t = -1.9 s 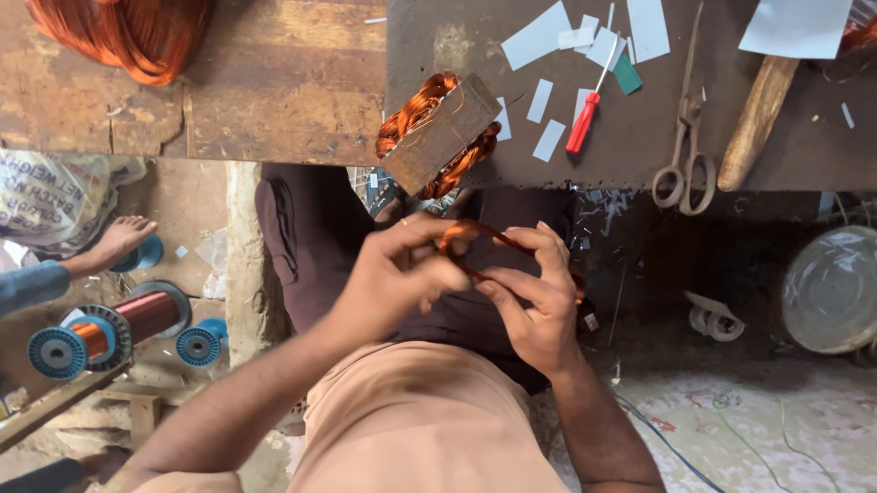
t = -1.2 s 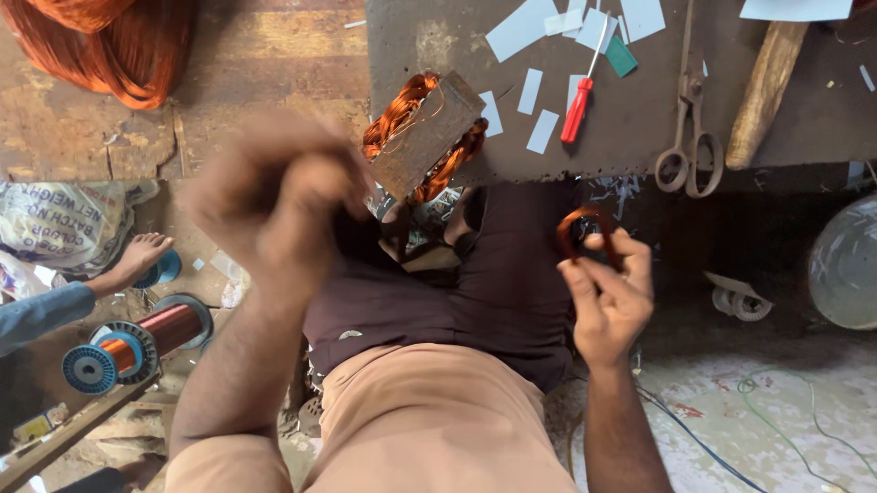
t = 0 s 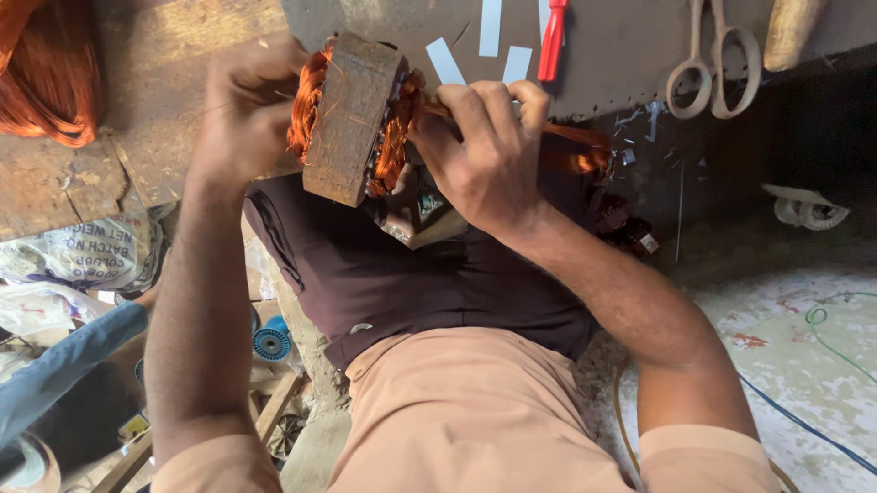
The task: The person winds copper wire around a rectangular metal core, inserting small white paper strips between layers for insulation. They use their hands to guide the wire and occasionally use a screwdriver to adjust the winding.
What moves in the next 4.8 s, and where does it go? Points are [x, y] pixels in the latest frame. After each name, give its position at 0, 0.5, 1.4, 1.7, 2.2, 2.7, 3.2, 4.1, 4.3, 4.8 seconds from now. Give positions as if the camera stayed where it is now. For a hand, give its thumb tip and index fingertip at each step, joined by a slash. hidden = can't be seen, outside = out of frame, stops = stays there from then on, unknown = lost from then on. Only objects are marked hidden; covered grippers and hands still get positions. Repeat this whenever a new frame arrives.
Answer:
looped copper wire coil: [486, 120] [438, 108] [434, 109] [425, 102] [426, 124] [420, 124] [420, 124] [420, 124] [432, 111] [437, 110]
small white paper strip: [517, 67] [517, 67] [517, 67] [517, 67] [517, 67] [555, 112] [464, 234] hidden hidden hidden
left hand: [328, 95]/[333, 86] [323, 85]/[313, 89] [332, 94]/[316, 97] [329, 91]/[304, 93] [335, 87]/[316, 81] [248, 178]/[226, 173] [449, 244]/[454, 214] [274, 107]/[266, 87] [306, 90]/[294, 57] [340, 88]/[333, 82]
right hand: [424, 128]/[419, 118] [424, 127]/[414, 117] [421, 126]/[415, 118] [432, 130]/[415, 118] [521, 110]/[516, 85] [570, 128]/[575, 104] [476, 245]/[483, 218] [423, 141]/[427, 131] stops

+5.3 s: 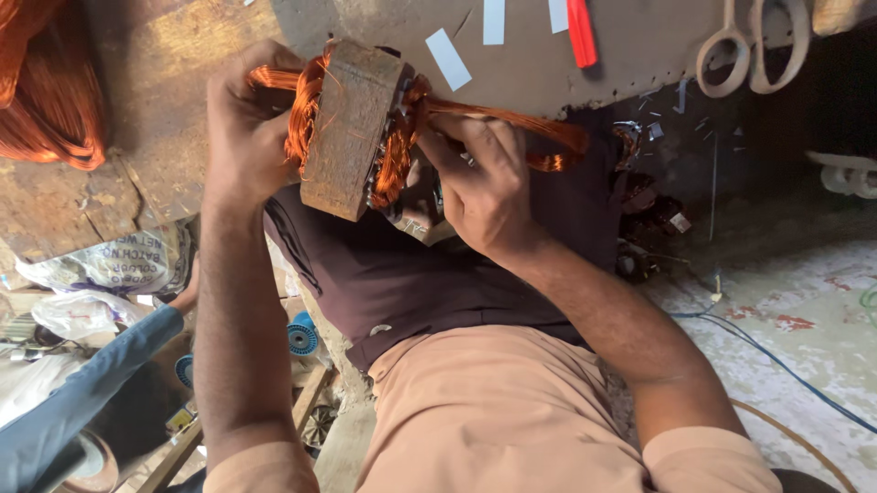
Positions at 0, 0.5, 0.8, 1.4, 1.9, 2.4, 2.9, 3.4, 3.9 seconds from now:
metal stator core with copper windings: [352, 129] [346, 118] [339, 116] [335, 112] [354, 96] [367, 87] [373, 90] [373, 90] [380, 115]
looped copper wire coil: [436, 112] [437, 105] [426, 99] [405, 133] [428, 126] [434, 129] [439, 137] [438, 143] [428, 189]
left hand: [327, 87]/[315, 84] [318, 76]/[296, 82] [289, 82]/[281, 67] [87, 105]/[102, 100] [305, 83]/[310, 59] [304, 106]/[329, 81] [306, 104]/[338, 86] [328, 106]/[333, 58] [340, 93]/[353, 45]
right hand: [439, 151]/[420, 129] [436, 159]/[401, 123] [436, 174]/[418, 132] [376, 148]/[387, 148] [428, 139]/[443, 101] [437, 140]/[435, 124] [443, 137]/[440, 122] [442, 126]/[441, 119] [434, 167]/[423, 154]

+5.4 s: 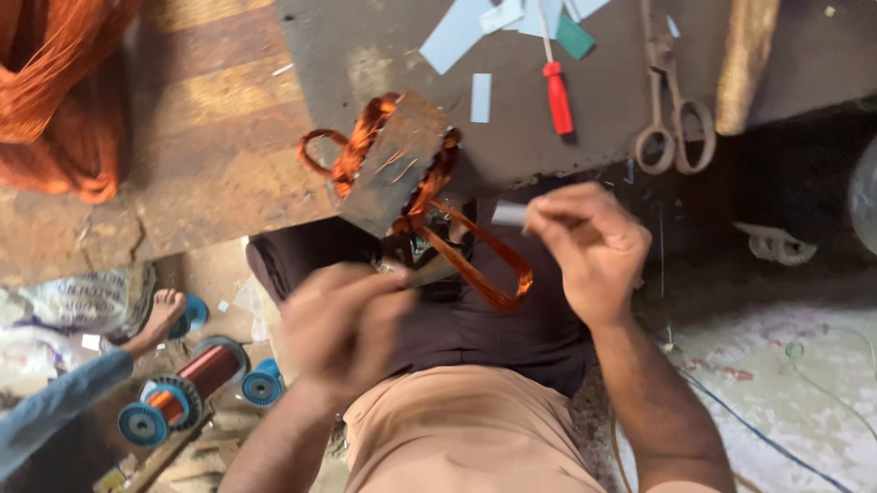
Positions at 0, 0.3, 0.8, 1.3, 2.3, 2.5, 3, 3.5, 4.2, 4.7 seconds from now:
metal stator core with copper windings: [397, 163] [397, 163] [397, 163] [397, 163] [395, 168] [396, 168] [407, 162] [393, 165] [343, 133] [336, 167]
looped copper wire coil: [438, 230] [438, 230] [438, 230] [438, 230] [435, 226] [434, 228] [440, 227] [452, 215] [465, 205] [469, 181]
small white paper strip: [511, 214] [466, 266] [464, 291] [439, 198] hidden hidden hidden hidden hidden hidden
left hand: [394, 288]/[383, 263] [456, 273]/[458, 246] [462, 296]/[458, 280] [268, 205]/[258, 201] [364, 140]/[364, 119] [370, 146]/[366, 132] [353, 90]/[350, 70] [422, 164]/[351, 71] [320, 137]/[233, 74] [344, 152]/[338, 91]
right hand: [533, 219]/[535, 209] [487, 274]/[487, 256] [481, 295]/[483, 281] [457, 205]/[463, 193] [461, 207]/[458, 191] [463, 224]/[445, 198] [515, 237]/[515, 218] [568, 247]/[556, 246] [593, 260]/[588, 238] [618, 229]/[625, 223]

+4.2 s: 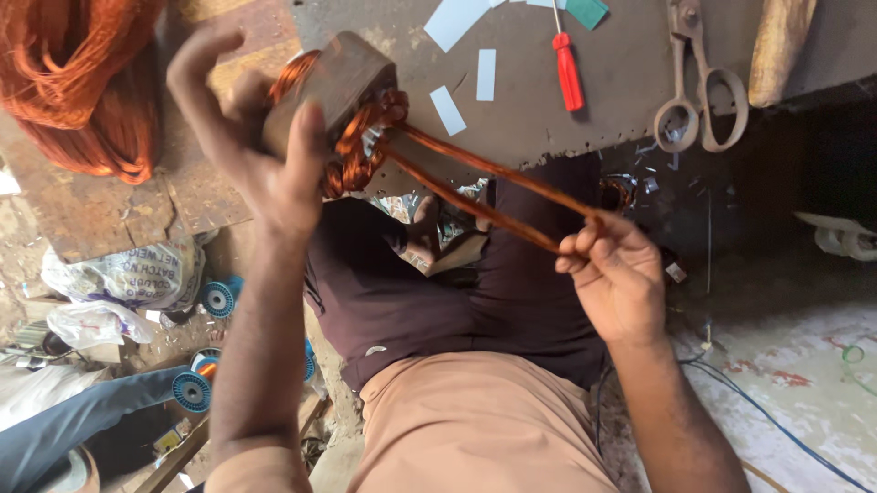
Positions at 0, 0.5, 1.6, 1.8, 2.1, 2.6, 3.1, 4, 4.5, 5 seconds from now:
metal stator core with copper windings: [333, 104] [325, 139] [332, 132] [332, 132] [332, 132] [332, 132] [332, 132] [350, 146] [355, 150] [349, 155]
looped copper wire coil: [469, 182] [472, 157] [482, 157] [488, 160] [525, 186] [479, 191] [473, 194] [460, 201] [437, 169] [437, 156]
left hand: [309, 108]/[224, 45] [337, 124]/[332, 62] [256, 56]/[282, 13] [411, 84]/[430, 56] [672, 164]/[650, 143] [695, 113]/[669, 102] [655, 41]/[634, 37] unknown
right hand: [605, 241]/[601, 218] [633, 208]/[641, 201] [633, 194]/[641, 184] [641, 205]/[648, 196] [660, 178]/[670, 176] [557, 214]/[514, 197] [567, 191]/[547, 175] [419, 212]/[408, 189] [411, 179]/[404, 179] [413, 185]/[405, 171]

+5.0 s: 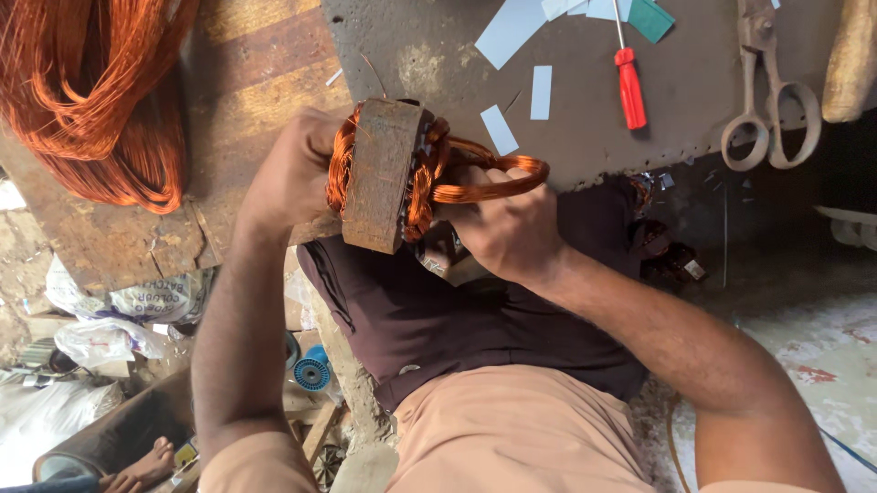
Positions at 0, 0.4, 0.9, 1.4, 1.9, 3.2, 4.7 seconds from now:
metal stator core with copper windings: [382, 174] [372, 183] [361, 179] [364, 180] [356, 177] [359, 173] [356, 161]
looped copper wire coil: [473, 175] [465, 173] [446, 160] [434, 162] [426, 150] [426, 146] [435, 158]
left hand: [387, 182]/[388, 166] [374, 168]/[374, 155] [357, 164]/[356, 149] [317, 155]/[318, 137] [299, 167]/[315, 123] [353, 196]/[346, 164] [310, 167]/[293, 118]
right hand: [451, 205]/[442, 192] [447, 190]/[450, 188] [441, 187]/[446, 183] [428, 185]/[444, 184] [455, 153]/[440, 153] [415, 163]/[451, 162] [459, 196]/[455, 183]

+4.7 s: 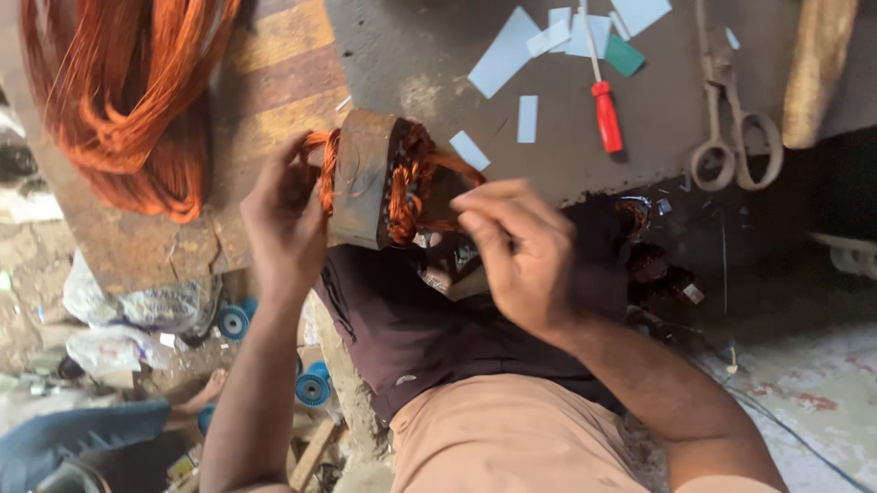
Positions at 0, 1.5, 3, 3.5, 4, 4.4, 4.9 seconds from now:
looped copper wire coil: [441, 178] [457, 230] [445, 238] [446, 242] [441, 244] [459, 242] [456, 240]
left hand: [325, 182]/[312, 136] [356, 212]/[372, 180] [367, 199]/[374, 178] [363, 185]/[372, 155] [364, 186]/[374, 142] [354, 189]/[364, 136] [367, 185]/[366, 141]
right hand: [462, 211]/[459, 199] [491, 213]/[489, 198] [437, 204]/[437, 189] [444, 199]/[444, 184] [449, 210]/[447, 201] [507, 214]/[480, 190] [497, 194]/[489, 171]

